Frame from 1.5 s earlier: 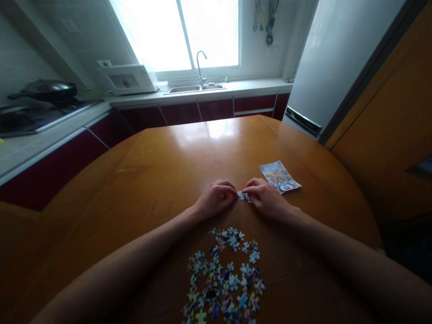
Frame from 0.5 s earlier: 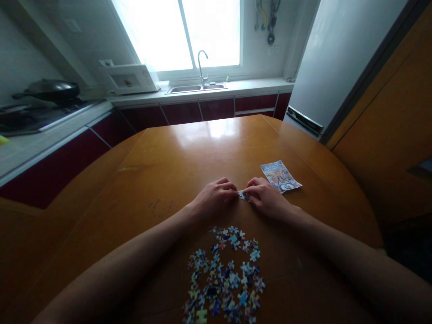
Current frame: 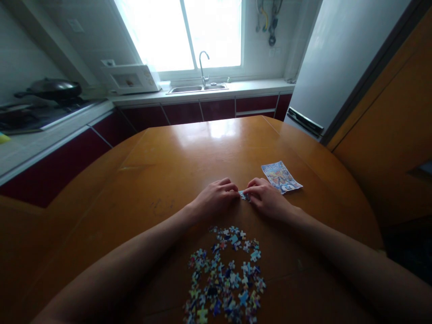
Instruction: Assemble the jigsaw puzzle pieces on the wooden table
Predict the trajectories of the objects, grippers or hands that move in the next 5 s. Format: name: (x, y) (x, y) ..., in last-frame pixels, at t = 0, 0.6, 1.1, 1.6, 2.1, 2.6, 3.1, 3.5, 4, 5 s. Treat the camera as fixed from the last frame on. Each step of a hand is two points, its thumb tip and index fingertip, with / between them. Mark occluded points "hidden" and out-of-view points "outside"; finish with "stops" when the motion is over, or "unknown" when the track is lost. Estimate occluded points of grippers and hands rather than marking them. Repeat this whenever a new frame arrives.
light blue jigsaw piece: (256, 256) (256, 256) (256, 256) (256, 256) (256, 256) (256, 256) (256, 256) (255, 254) (245, 219) (254, 189)
left hand: (236, 199)/(241, 201) (229, 192)/(239, 195) (229, 191)/(240, 194) (232, 192)/(242, 190) (223, 187)/(233, 189) (224, 185)/(233, 189) (223, 184)/(232, 187) (224, 186)/(232, 189) (237, 196)/(243, 197) (233, 192)/(235, 194)
right hand: (248, 196)/(243, 198) (249, 195)/(242, 197) (249, 195)/(243, 197) (247, 194)/(243, 194) (236, 211)/(237, 188) (238, 212)/(239, 189) (251, 228)/(252, 235) (254, 253)/(256, 257) (248, 219)/(249, 221) (252, 184)/(252, 188)

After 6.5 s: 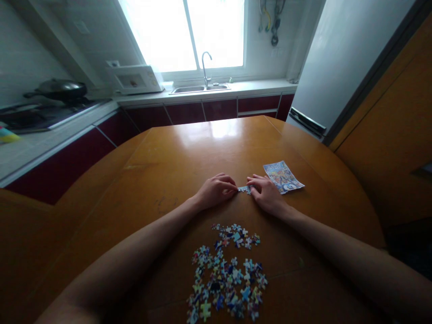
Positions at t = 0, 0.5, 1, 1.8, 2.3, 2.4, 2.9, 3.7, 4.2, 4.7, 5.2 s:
right hand: (252, 188)/(245, 186) (252, 188)/(245, 185) (251, 189)/(245, 185) (250, 189)/(243, 185) (245, 193)/(239, 189) (245, 195)/(238, 190) (244, 195)/(239, 190) (243, 194)/(239, 192) (242, 195)/(238, 191) (241, 192)/(239, 188) (249, 185)/(245, 184)

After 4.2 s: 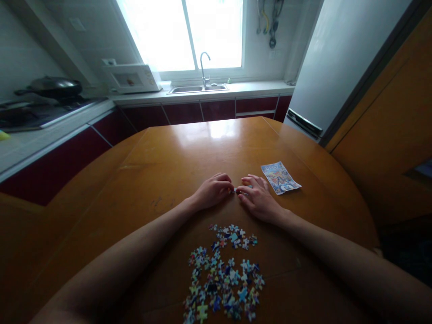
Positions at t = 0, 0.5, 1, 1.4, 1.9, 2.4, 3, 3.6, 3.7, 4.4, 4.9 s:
left hand: (229, 189)/(234, 193) (230, 189)/(235, 192) (228, 188)/(234, 191) (225, 184)/(231, 187) (226, 185)/(233, 190) (228, 188)/(236, 192) (226, 185)/(234, 186) (224, 182)/(231, 184) (225, 182)/(231, 185) stops
right hand: (240, 196)/(236, 192) (239, 193)/(237, 188) (247, 185)/(243, 185) (248, 186)/(242, 186) (247, 188)/(242, 187) (240, 193)/(237, 191) (250, 189)/(241, 182) (249, 190)/(243, 187) (248, 190)/(243, 187) (232, 234)/(233, 235) (234, 237)/(231, 239)

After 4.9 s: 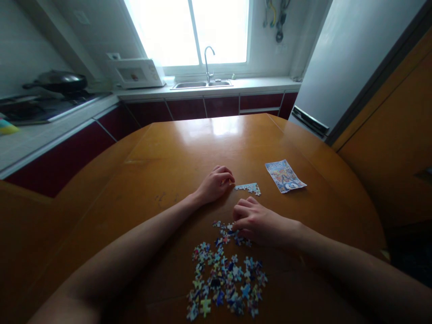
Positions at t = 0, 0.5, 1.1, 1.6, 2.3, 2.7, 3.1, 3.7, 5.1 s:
blue patterned jigsaw piece: hidden hidden (236, 223) (244, 203) (241, 203) (242, 204) (241, 206) (234, 188) (234, 190)
left hand: (231, 181)/(234, 185) (231, 180)/(234, 184) (230, 180)/(235, 184) (232, 190)/(241, 194) (240, 200)/(246, 203) (241, 205)/(242, 203) (241, 208)/(244, 204) (234, 187)/(233, 188) (233, 192)/(235, 191)
right hand: (237, 234)/(234, 235) (239, 234)/(234, 234) (241, 218)/(236, 224) (247, 198)/(245, 203) (248, 196)/(249, 201) (248, 196)/(247, 200) (246, 197)/(245, 201) (246, 196)/(246, 200) (249, 192)/(246, 194)

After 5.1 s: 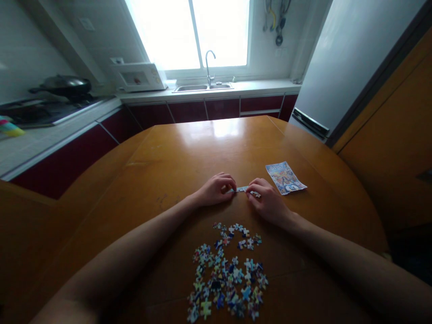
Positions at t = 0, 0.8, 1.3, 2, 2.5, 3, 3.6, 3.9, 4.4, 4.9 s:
left hand: (233, 193)/(236, 193) (234, 192)/(235, 194) (235, 191)/(235, 194) (234, 192)/(235, 194) (233, 187)/(240, 189) (233, 189)/(245, 190) (230, 186)/(237, 192) (230, 186)/(239, 188) (235, 193)/(245, 191) (235, 193)/(245, 191)
right hand: (249, 194)/(246, 196) (251, 192)/(246, 191) (241, 204)/(236, 188) (245, 196)/(242, 180) (260, 186)/(251, 182) (249, 192)/(245, 190) (253, 189)/(247, 187) (260, 186)/(250, 186) (261, 190)/(250, 190) (252, 193)/(251, 187)

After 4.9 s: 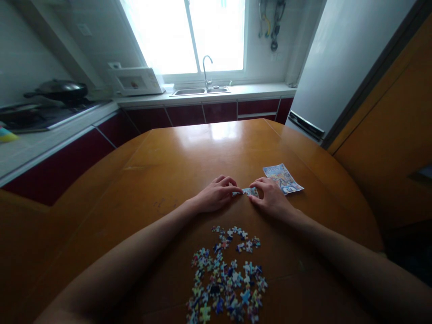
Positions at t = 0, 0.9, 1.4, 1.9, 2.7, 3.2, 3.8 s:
left hand: (234, 196)/(243, 193) (236, 195)/(246, 189) (236, 191)/(242, 182) stops
right hand: (250, 196)/(249, 189) (256, 190)/(250, 189) (257, 189)/(250, 189) (257, 189)/(250, 189) (252, 195)/(249, 192) (240, 230)/(242, 232) (242, 228)/(241, 233)

